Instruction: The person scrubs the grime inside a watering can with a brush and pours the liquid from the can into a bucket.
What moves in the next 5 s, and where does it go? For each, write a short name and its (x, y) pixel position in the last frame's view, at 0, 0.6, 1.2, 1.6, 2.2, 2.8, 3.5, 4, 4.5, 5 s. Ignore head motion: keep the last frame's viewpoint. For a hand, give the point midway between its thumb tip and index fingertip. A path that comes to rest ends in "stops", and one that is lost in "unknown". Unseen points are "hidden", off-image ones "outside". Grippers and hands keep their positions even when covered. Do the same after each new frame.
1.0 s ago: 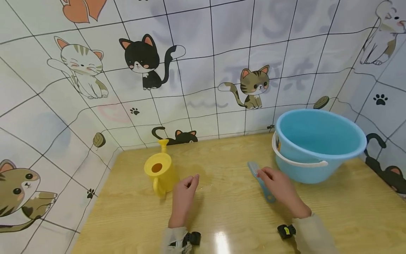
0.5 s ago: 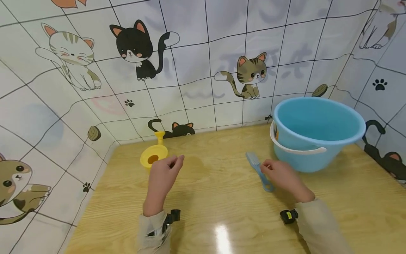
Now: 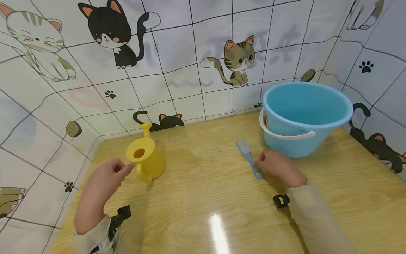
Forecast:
yellow watering can: (145, 157) (145, 157) (144, 154) (144, 153) (146, 151) (154, 147) (161, 147) (166, 148) (171, 147) (174, 145)
blue scrub brush: (250, 159) (247, 158) (246, 156) (245, 157) (248, 152) (245, 147) (242, 144) stops
left hand: (132, 170) (138, 176) (146, 176) (146, 175) (147, 169) (156, 160) (169, 161) (172, 162) (179, 160) (182, 160)
right hand: (260, 164) (257, 169) (258, 170) (257, 172) (257, 164) (256, 159) (257, 146) (260, 146) (254, 150) (252, 150)

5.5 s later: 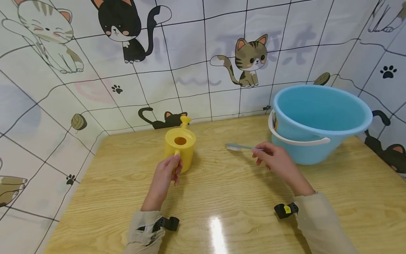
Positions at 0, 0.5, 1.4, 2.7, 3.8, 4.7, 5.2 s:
yellow watering can: (180, 147) (187, 146) (189, 147) stops
blue scrub brush: (245, 147) (246, 146) (249, 147) (248, 148) (243, 149) (245, 140) (241, 136)
left hand: (183, 161) (194, 168) (200, 170) (203, 172) stops
right hand: (256, 151) (260, 148) (261, 150) (260, 151) (260, 144) (268, 138) (270, 135)

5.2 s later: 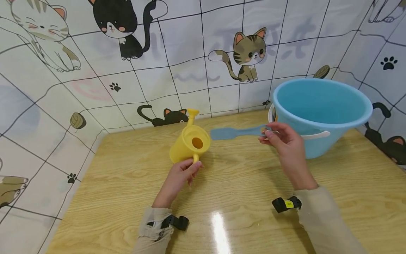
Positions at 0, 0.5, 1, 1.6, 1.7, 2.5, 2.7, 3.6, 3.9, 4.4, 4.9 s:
blue scrub brush: (240, 132) (229, 139) (224, 140) (223, 143) (222, 143) (223, 146) (224, 147) (218, 150) (218, 149) (215, 150) (214, 151)
left hand: (203, 166) (205, 168) (206, 169) (205, 169) (205, 169) (207, 174) stops
right hand: (270, 130) (259, 133) (251, 138) (246, 144) (246, 145) (251, 146) (249, 147) (238, 152) (237, 150) (232, 152) (230, 156)

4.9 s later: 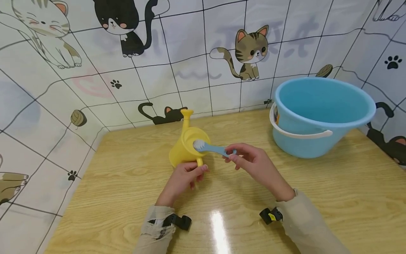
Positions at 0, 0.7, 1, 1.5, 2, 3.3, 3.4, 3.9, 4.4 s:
right hand: (231, 155) (230, 157) (227, 158) (232, 152) (237, 143) (230, 156) (232, 155) (225, 160) (225, 160)

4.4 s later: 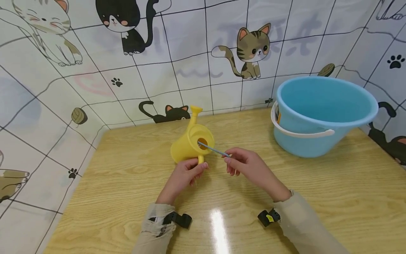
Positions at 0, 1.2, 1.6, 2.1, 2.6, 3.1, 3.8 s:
right hand: (226, 159) (230, 153) (235, 150) (234, 151) (234, 150) (234, 150) (231, 152)

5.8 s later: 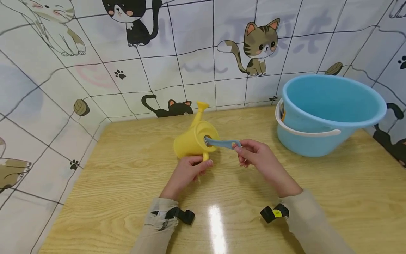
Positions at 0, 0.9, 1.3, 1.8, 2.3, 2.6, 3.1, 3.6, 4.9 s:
right hand: (238, 149) (234, 149) (238, 144) (235, 147) (230, 154) (241, 144) (229, 154) (241, 145) (232, 157)

